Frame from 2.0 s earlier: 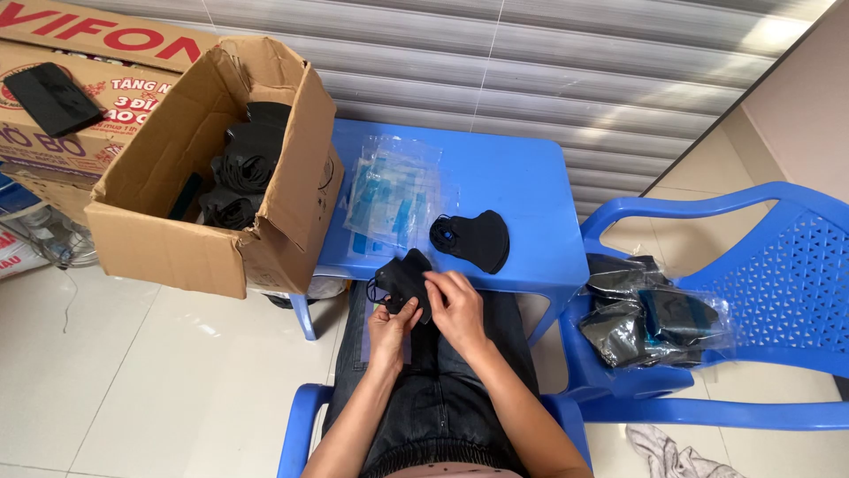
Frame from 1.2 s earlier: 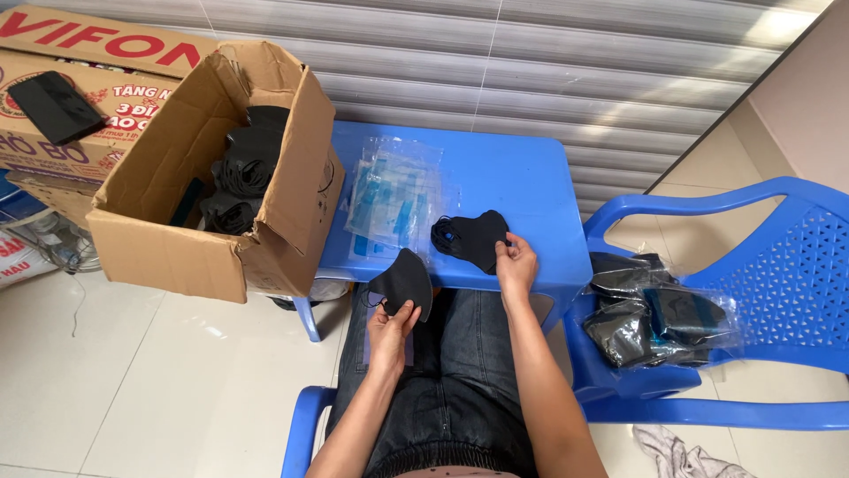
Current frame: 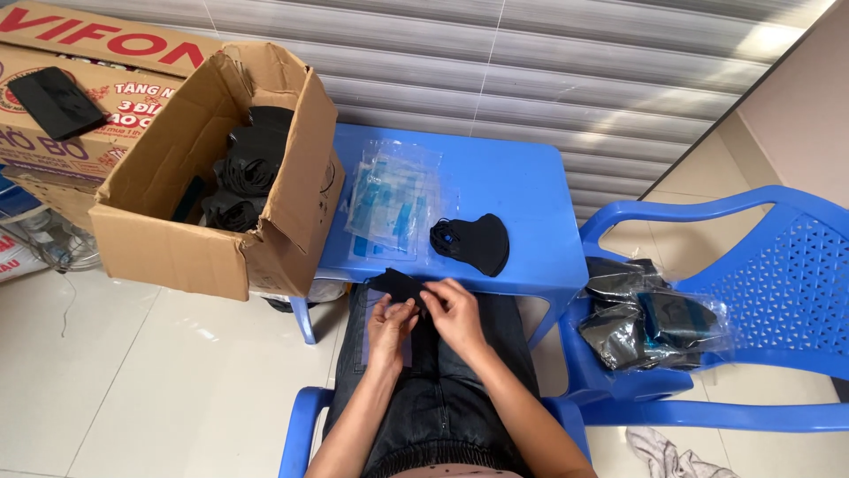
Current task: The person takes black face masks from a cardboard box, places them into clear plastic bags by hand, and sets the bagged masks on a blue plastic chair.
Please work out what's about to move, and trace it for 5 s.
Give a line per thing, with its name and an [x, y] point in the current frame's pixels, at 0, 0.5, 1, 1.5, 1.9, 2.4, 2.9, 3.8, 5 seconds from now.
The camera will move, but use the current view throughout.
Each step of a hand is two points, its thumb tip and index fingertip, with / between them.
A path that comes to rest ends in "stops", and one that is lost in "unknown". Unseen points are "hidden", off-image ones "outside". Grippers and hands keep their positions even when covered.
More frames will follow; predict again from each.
stack of black face masks: [474, 243] [474, 243] [497, 190] [498, 174] [500, 178] [510, 168] [477, 156] [468, 152] [458, 167]
black face mask: [401, 287] [478, 224] hidden hidden hidden hidden hidden hidden hidden
clear plastic bag: [394, 204] [394, 204] [394, 204] [394, 204] [394, 204] [394, 204] [394, 204] [395, 206] [435, 206]
left hand: [411, 302]/[395, 298] [410, 286]/[393, 269] [479, 206]/[472, 175] [485, 207]/[496, 164] [483, 209]/[497, 177] [487, 182]/[461, 152] [458, 162]/[461, 176] [416, 198]/[416, 197] [385, 181]/[396, 164]
right hand: [421, 293]/[423, 285] [500, 233]/[514, 223] [487, 220]/[506, 210] [495, 216]/[505, 192] [497, 219]/[505, 195] [513, 198]/[525, 186] [473, 179]/[485, 180] [465, 175]/[478, 170] [459, 182]/[466, 178]

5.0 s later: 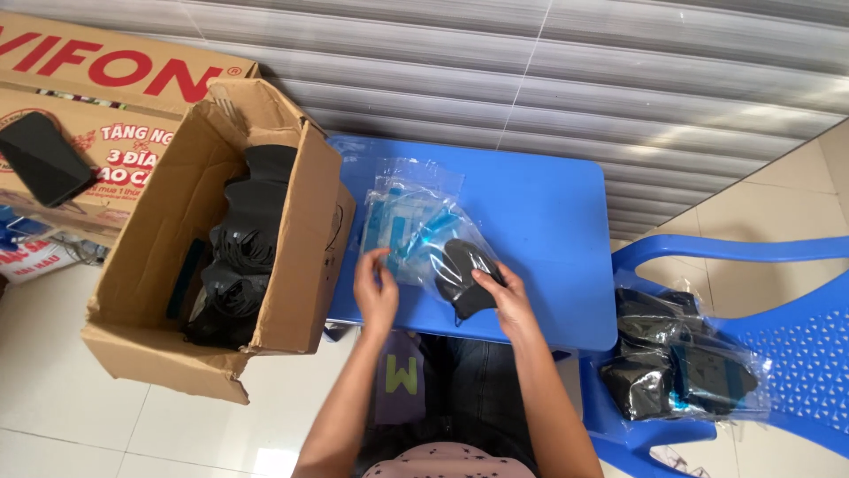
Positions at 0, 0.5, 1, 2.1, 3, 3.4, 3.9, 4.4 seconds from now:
stack of black face masks: [467, 276] [525, 294] [484, 280] [451, 274] [569, 285] [728, 344] [708, 351] [700, 340]
clear plastic bag: [448, 252] [526, 264] [473, 253] [458, 259] [568, 275] [746, 351] [725, 360] [719, 352]
left hand: [386, 271]/[397, 256] [421, 280]/[410, 255] [459, 286]/[426, 255] [436, 272]/[433, 267] [426, 272]/[426, 258] stops
right hand: [470, 272]/[479, 260] [547, 286]/[536, 280] [502, 292]/[511, 267] [490, 292]/[546, 255] [557, 308]/[573, 295] [716, 352]/[735, 369] [694, 362]/[711, 375] [686, 351]/[719, 375]

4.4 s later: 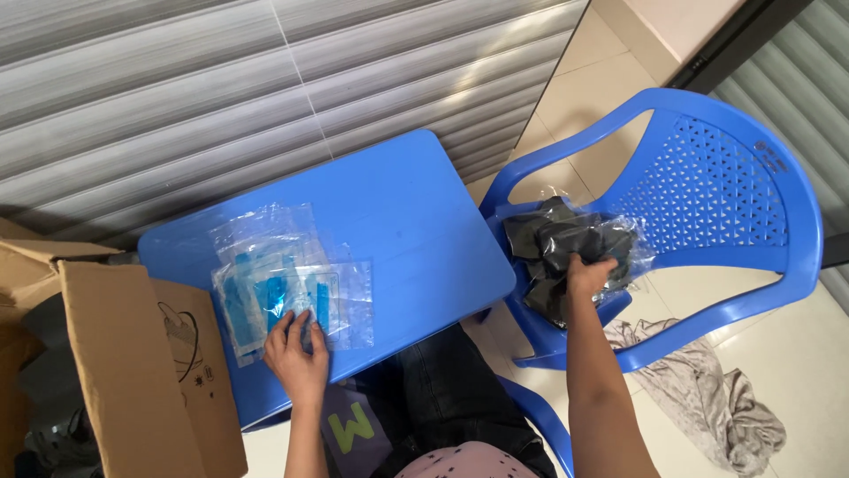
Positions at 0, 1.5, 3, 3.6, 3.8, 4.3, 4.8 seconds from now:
stack of black face masks: [573, 244] hidden hidden [541, 277] stops
clear plastic bag: [592, 244] hidden hidden [548, 280] stops
stack of black face masks: hidden outside outside [343, 348] [372, 333] [372, 314] [366, 293]
left hand: [313, 326]/[307, 312] [268, 426]/[263, 403] outside [338, 352]/[329, 335] [367, 343]/[361, 320] [358, 335]/[349, 305] [349, 339]/[310, 316]
right hand: [573, 253]/[605, 258] [522, 244]/[528, 232] [412, 292]/[403, 283] [371, 354]/[374, 295] [390, 333]/[382, 296] [396, 310]/[391, 287] [385, 299]/[385, 275]

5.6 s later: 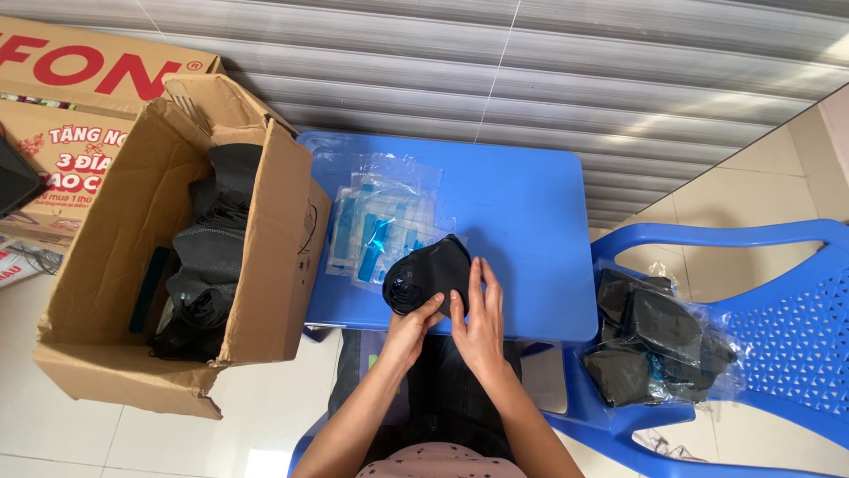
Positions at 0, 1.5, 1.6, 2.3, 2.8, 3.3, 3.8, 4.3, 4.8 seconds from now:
stack of black face masks: [427, 278] [398, 274] [396, 275] [397, 277] [356, 278] [381, 281] [401, 283] [410, 284] [400, 284]
black face mask: hidden hidden hidden hidden hidden hidden hidden [421, 281] [501, 266]
left hand: [446, 295]/[431, 280] [412, 292]/[401, 279] [410, 291]/[398, 277] [411, 293]/[398, 282] [370, 292]/[356, 280] [395, 294]/[380, 278] [420, 302]/[405, 285] [424, 306]/[413, 290] [413, 300]/[402, 287]
right hand: [456, 293]/[473, 260] [509, 280]/[513, 279] [516, 285]/[520, 280] [503, 286]/[514, 272] [413, 310]/[421, 283] [430, 283]/[428, 265] [435, 293]/[440, 261] [440, 302]/[438, 296] [510, 283]/[515, 284]

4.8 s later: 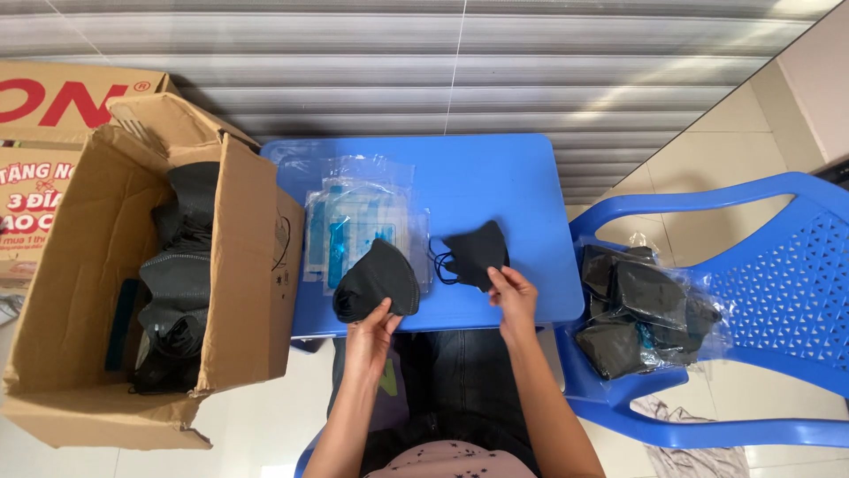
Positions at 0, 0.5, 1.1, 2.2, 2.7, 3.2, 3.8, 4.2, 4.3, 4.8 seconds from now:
stack of black face masks: [377, 284] [384, 284] [396, 281] [398, 286] [375, 285] [386, 284] [398, 287] [394, 287] [392, 288] [382, 288]
black face mask: hidden hidden hidden [410, 276] [472, 254] [477, 261] stops
black face mask: hidden hidden hidden hidden hidden hidden hidden hidden [408, 276] [450, 279]
left hand: [391, 299]/[379, 286] [397, 300]/[385, 288] [410, 305]/[396, 289] [417, 309]/[406, 295] [394, 301]/[382, 287] [400, 303]/[389, 287] [414, 305]/[401, 288] [414, 304]/[401, 289] [413, 305]/[402, 290] [400, 305]/[392, 294]
right hand: [488, 270]/[493, 269] [495, 277]/[508, 263] [422, 308]/[441, 265] [430, 309]/[421, 296] [486, 276]/[492, 271] [495, 281]/[508, 266] [453, 287]/[446, 273] [430, 311]/[432, 280] [428, 313]/[423, 292] [470, 287]/[470, 281]

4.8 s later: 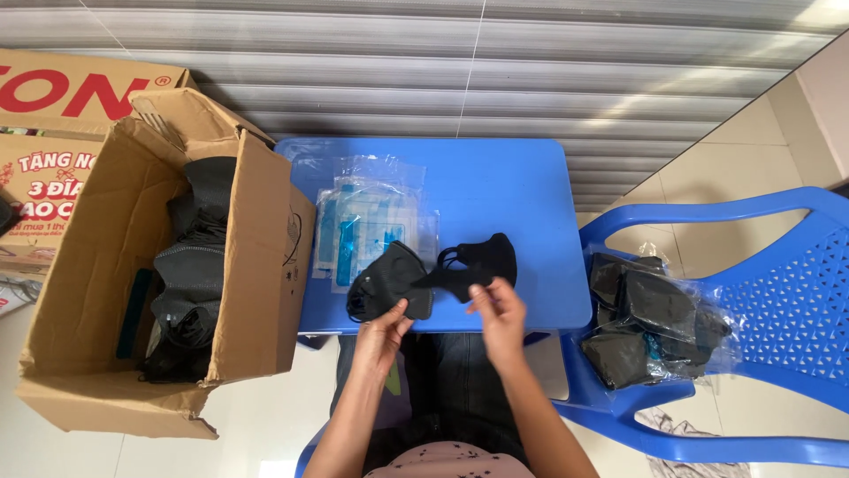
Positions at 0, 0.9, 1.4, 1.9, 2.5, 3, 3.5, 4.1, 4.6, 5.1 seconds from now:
stack of black face masks: [389, 285] [395, 284] [404, 287] [401, 288] [395, 291] [369, 292] [378, 292] stops
black face mask: [458, 279] [484, 262] [485, 264] [485, 264] [485, 264] hidden hidden hidden hidden hidden
black face mask: hidden hidden hidden [416, 277] [410, 284] [484, 264] stops
left hand: [407, 303]/[399, 292] [407, 304]/[397, 289] [418, 306]/[406, 290] [420, 305]/[407, 288] [415, 311]/[403, 298] [384, 307]/[372, 293] [393, 315]/[383, 302] [397, 312]/[377, 296] [398, 312]/[375, 292] [398, 313]/[382, 295]
right hand: [477, 288]/[477, 282] [501, 282]/[518, 262] [456, 293]/[450, 276] [439, 308]/[440, 281] [447, 299]/[451, 290] [505, 277]/[509, 274] [505, 279]/[518, 265] [433, 291]/[427, 280] [421, 301]/[419, 281] [416, 305]/[416, 300]

